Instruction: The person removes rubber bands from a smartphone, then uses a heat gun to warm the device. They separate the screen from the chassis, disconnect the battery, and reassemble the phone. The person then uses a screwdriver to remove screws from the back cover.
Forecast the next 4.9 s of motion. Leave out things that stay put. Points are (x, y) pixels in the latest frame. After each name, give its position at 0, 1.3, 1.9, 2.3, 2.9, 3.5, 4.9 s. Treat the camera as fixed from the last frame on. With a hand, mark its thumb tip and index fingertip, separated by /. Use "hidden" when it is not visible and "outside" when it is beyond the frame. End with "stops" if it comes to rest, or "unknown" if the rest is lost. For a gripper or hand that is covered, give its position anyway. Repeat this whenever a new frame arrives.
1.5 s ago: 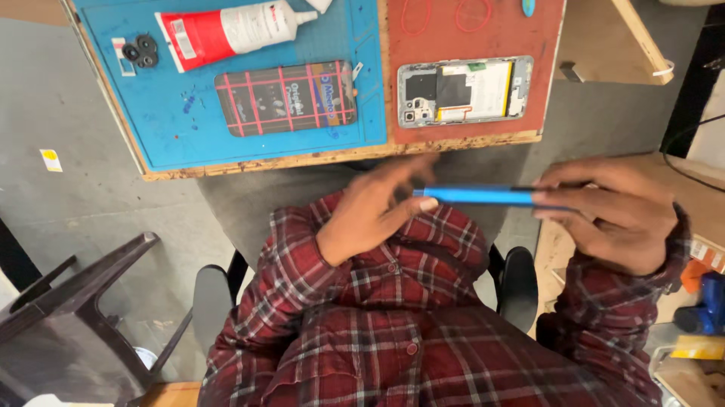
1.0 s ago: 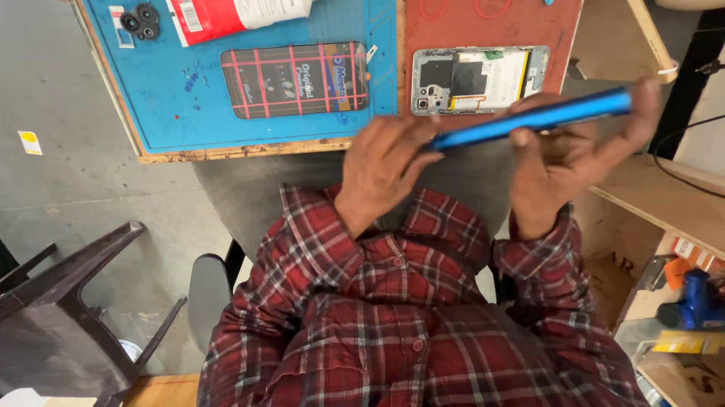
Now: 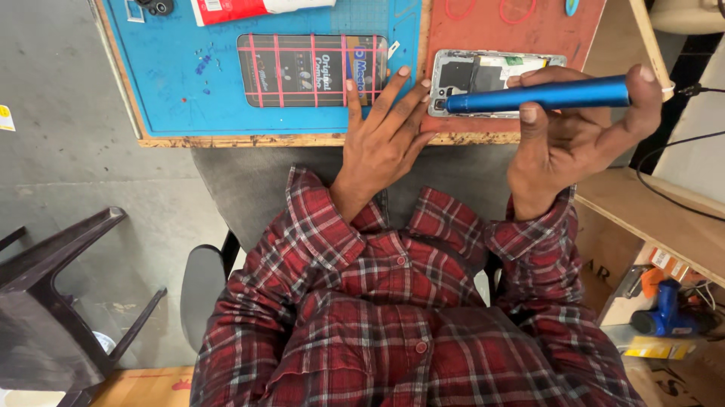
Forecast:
blue electric screwdriver: (538, 96) (522, 102) (509, 110) (511, 108) (547, 119) (633, 105) hidden
left hand: (431, 133)/(425, 98) (433, 133)/(435, 98) (430, 131)/(427, 93) (427, 130)/(424, 96) (436, 123)/(434, 103) (208, 53)/(199, 51) (475, 168)/(499, 114)
right hand: (524, 97)/(630, 83) (506, 111)/(604, 88) (493, 126)/(577, 100) (496, 125)/(582, 98) (540, 130)/(672, 111) (709, 148)/outside unknown

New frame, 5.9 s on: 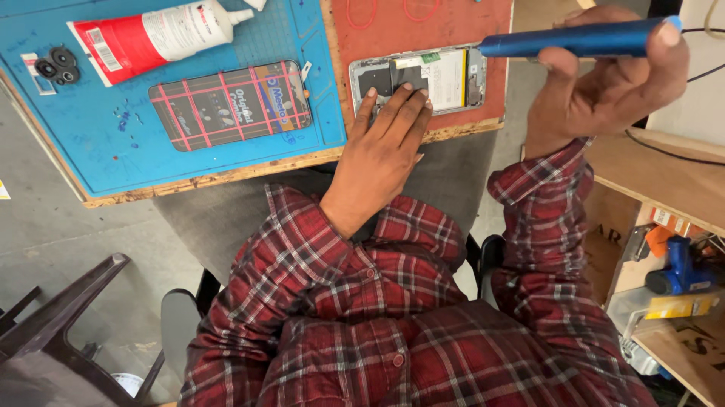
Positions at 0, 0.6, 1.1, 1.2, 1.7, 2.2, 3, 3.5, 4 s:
blue electric screwdriver: (575, 41) (591, 34) (590, 41) (606, 48) (559, 151) (569, 52) (337, 30) (344, 30) (344, 30)
smartphone with exposed battery: (418, 84) (418, 84) (418, 84) (418, 84) (418, 84) (418, 84) (418, 84) (420, 90) (432, 124)
silver phone midframe: (418, 84) (418, 84) (418, 84) (418, 84) (418, 84) (418, 84) (418, 84) (420, 90) (435, 151)
left hand: (417, 157)/(426, 105) (418, 155)/(426, 106) (416, 154)/(422, 116) (421, 149)/(426, 114) (414, 173)/(409, 165) (116, 152)/(107, 153) (112, 144)/(104, 157) (198, 135)/(182, 128) (411, 166)/(410, 72)
right hand: (543, 52)/(677, 41) (565, 52)/(695, 45) (572, 58)/(702, 51) (580, 62)/(712, 53) (588, 164)/(697, 136) (579, 52)/(590, 39) (388, 37)/(363, 20) (428, 115)/(444, 55) (455, 110)/(450, 123)

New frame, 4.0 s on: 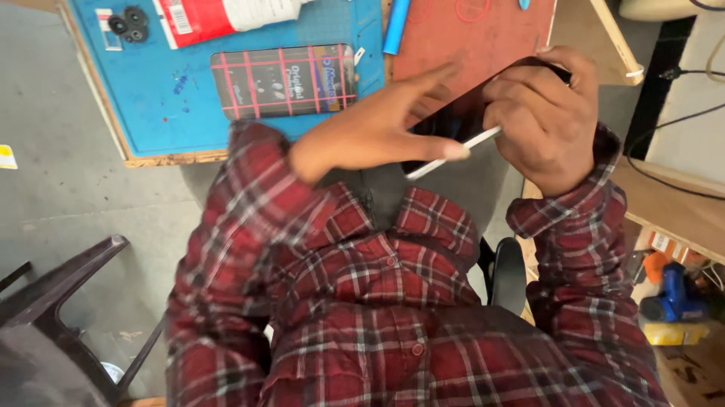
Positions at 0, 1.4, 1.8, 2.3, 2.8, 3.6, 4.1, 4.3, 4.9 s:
smartphone with exposed battery: (476, 115) (431, 74) (432, 73) (433, 77) (459, 104) (460, 136) (457, 151) (466, 147) (457, 127)
silver phone midframe: (476, 141) (464, 69) (465, 69) (464, 69) (491, 117) (489, 107) (498, 146) (510, 142) (485, 104)
left hand: (450, 155)/(456, 66) (468, 120)/(399, 32) (469, 122)/(403, 35) (465, 121)/(408, 41) (473, 147)/(437, 70) (459, 164)/(477, 98) (444, 174)/(498, 123) (447, 168)/(507, 126) (451, 154)/(477, 92)
right hand: (498, 105)/(495, 114) (446, 156)/(448, 142) (445, 156)/(445, 144) (449, 150)/(456, 131) (509, 103)/(526, 75) (525, 129)/(537, 98) (518, 122)/(515, 117) (544, 113)/(541, 104) (517, 170)/(533, 124)

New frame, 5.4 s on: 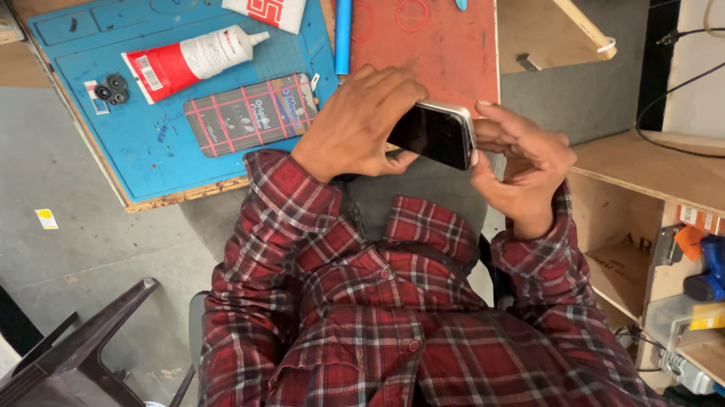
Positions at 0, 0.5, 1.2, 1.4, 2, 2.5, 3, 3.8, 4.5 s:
smartphone with exposed battery: (419, 130) (422, 135) (425, 125) (415, 122) (415, 95) (404, 95) (399, 103) (377, 116) (375, 97)
silver phone midframe: (439, 107) (450, 126) (444, 141) (415, 122) (415, 95) (404, 95) (399, 103) (377, 116) (371, 87)
left hand: (409, 154)/(419, 100) (413, 142)/(435, 113) (427, 118)/(434, 117) (427, 121)/(427, 126) (402, 114)/(350, 36) (409, 120)/(361, 33) (394, 102)/(369, 29) (306, 54)/(339, 47) (315, 72)/(378, 35)
right hand: (473, 151)/(484, 101) (480, 144)/(480, 127) (472, 160)/(475, 130) (459, 176)/(451, 101) (435, 156)/(449, 76) (423, 159)/(428, 96) (415, 165)/(415, 115) (390, 175)/(391, 123) outside

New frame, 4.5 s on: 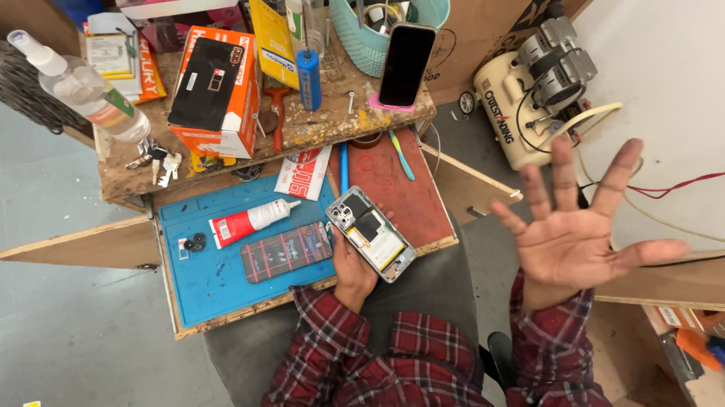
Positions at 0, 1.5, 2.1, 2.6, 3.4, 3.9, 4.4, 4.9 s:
silver phone midframe: (367, 228) (371, 218) (378, 212) (372, 211) (353, 221) (354, 213) (352, 210) (354, 205)
left hand: (330, 222)/(367, 199) (331, 229)/(366, 207) (332, 234)/(368, 212) (329, 232)/(363, 208) (342, 240)/(359, 217) (345, 240)/(363, 218) (351, 242)/(370, 219) (354, 242)/(368, 221)
right hand: (680, 250)/(628, 148) (394, 260)/(400, 214) (401, 253)/(404, 214) (401, 247)/(394, 219) (359, 247)/(356, 216) (363, 234)/(356, 209) (370, 229)/(352, 201) (361, 233)/(354, 214)

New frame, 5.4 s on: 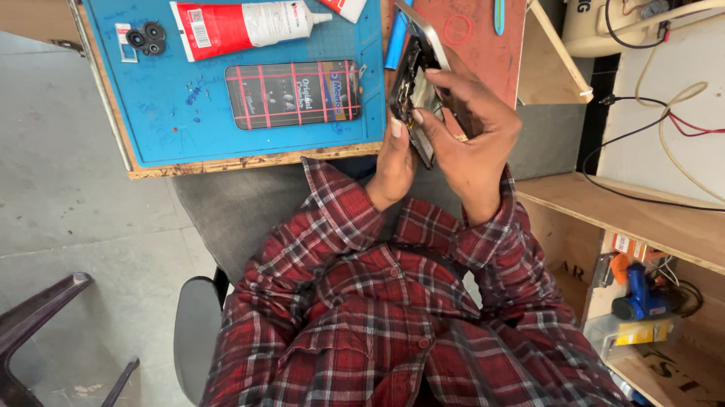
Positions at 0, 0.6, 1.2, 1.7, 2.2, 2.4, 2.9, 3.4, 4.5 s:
smartphone with exposed battery: (416, 102) (415, 101) (415, 101) (407, 107) (419, 125) (420, 132) (412, 135) stops
silver phone midframe: (439, 61) (435, 60) (464, 50) (474, 66) (473, 51) stops
left hand: (393, 120)/(409, 81) (395, 124)/(399, 81) (378, 106)/(413, 74) (361, 78)/(436, 63) (383, 98)/(435, 93) (391, 109)/(432, 104) (391, 104)/(422, 107) (390, 99)/(417, 102) (399, 101)/(429, 113)
right hand: (416, 112)/(432, 72) (415, 110)/(429, 73) (473, 93)/(477, 60) (496, 57)/(497, 24) (447, 122)/(460, 103) (428, 121)/(433, 106) (435, 115)/(432, 104) (430, 117)/(429, 109) (427, 118)/(435, 112)

